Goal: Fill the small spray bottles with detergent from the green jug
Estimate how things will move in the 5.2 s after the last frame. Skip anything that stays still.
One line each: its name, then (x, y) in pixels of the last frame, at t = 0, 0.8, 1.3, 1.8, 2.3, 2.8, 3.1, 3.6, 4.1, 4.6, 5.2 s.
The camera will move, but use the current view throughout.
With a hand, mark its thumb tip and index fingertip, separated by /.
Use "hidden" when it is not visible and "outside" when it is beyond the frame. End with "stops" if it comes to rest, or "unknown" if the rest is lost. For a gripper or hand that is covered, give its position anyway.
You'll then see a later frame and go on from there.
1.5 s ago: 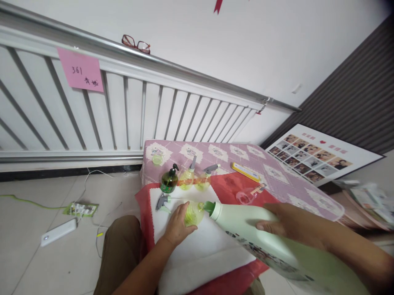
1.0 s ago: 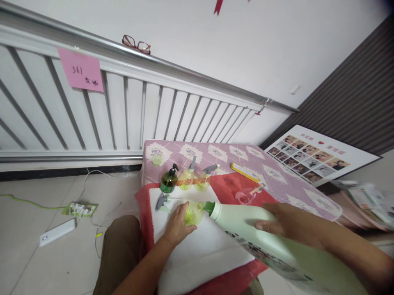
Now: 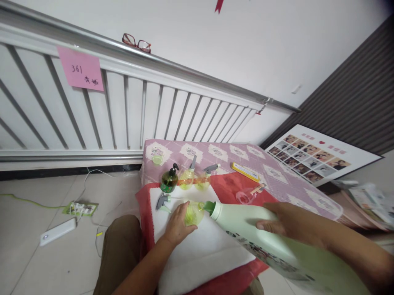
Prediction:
pale green detergent jug: (277, 244) (277, 243) (277, 243) (277, 243) (277, 243) (276, 243) (276, 243) (266, 237) (236, 204) (231, 214) (230, 214)
left hand: (194, 226)/(189, 202) (194, 227)/(189, 202) (194, 226)/(189, 201) (194, 227)/(189, 201) (194, 227)/(189, 201) (194, 227)/(188, 201) (194, 227)/(188, 201) (194, 226)/(188, 202) (192, 225)/(186, 202) (192, 225)/(186, 200) (183, 209)/(179, 197)
right hand: (254, 222)/(259, 223) (253, 221)/(259, 223) (254, 221)/(258, 223) (253, 220)/(259, 225) (253, 221)/(261, 225) (255, 221)/(260, 225) (255, 222)/(259, 223) (263, 219)/(259, 223) (249, 212)/(249, 216) (241, 223)/(239, 228) (241, 223)/(239, 225)

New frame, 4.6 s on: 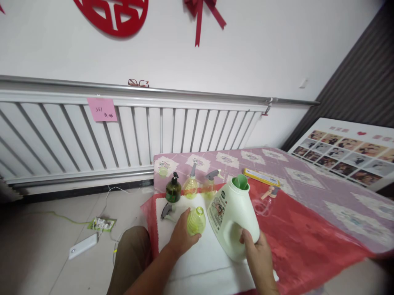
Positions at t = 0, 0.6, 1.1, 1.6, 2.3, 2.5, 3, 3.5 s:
grey trigger spray head: (167, 211) (167, 211) (168, 206) (167, 201) (166, 189) (175, 187) (187, 187) (199, 200)
left hand: (197, 235)/(189, 209) (184, 217)/(181, 205) (169, 212)/(167, 202) unknown

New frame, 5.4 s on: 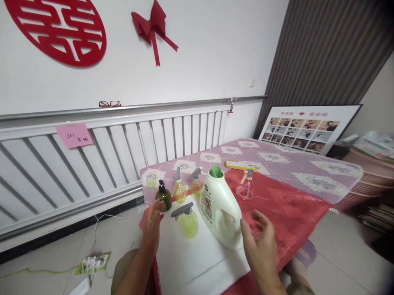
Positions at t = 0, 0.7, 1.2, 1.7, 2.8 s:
grey trigger spray head: (183, 210) (184, 209) (193, 202) (192, 205) (191, 205)
right hand: (239, 218)/(245, 211) (186, 214)/(185, 206) (190, 204)/(189, 203) (190, 211)/(187, 202) (191, 211)/(187, 207)

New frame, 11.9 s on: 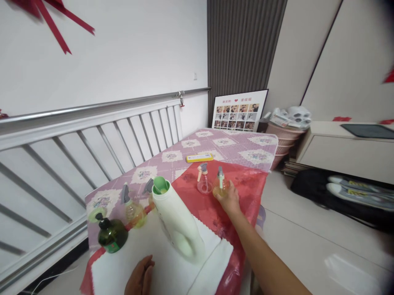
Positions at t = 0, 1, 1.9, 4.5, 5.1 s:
clear yellowish spray bottle: (151, 202) (151, 202) (151, 202) hidden (158, 190)
grey trigger spray head: (148, 186) (148, 186) (148, 186) hidden (154, 174)
left hand: (150, 264)/(151, 258) (151, 263)/(154, 256) (148, 203)/(143, 192) unknown

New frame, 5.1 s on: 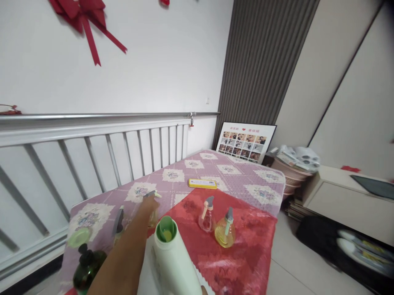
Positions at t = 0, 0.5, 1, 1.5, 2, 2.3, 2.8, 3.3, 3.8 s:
pale green detergent jug: hidden hidden (171, 274) (171, 275) (169, 266) stops
clear yellowish spray bottle: (152, 216) (155, 191) (108, 284) outside outside outside outside outside outside
grey trigger spray head: (151, 195) (153, 163) (112, 205) (115, 267) outside outside outside outside outside
left hand: (159, 201)/(156, 198) (158, 174)/(154, 167) (111, 239)/(112, 212) unknown

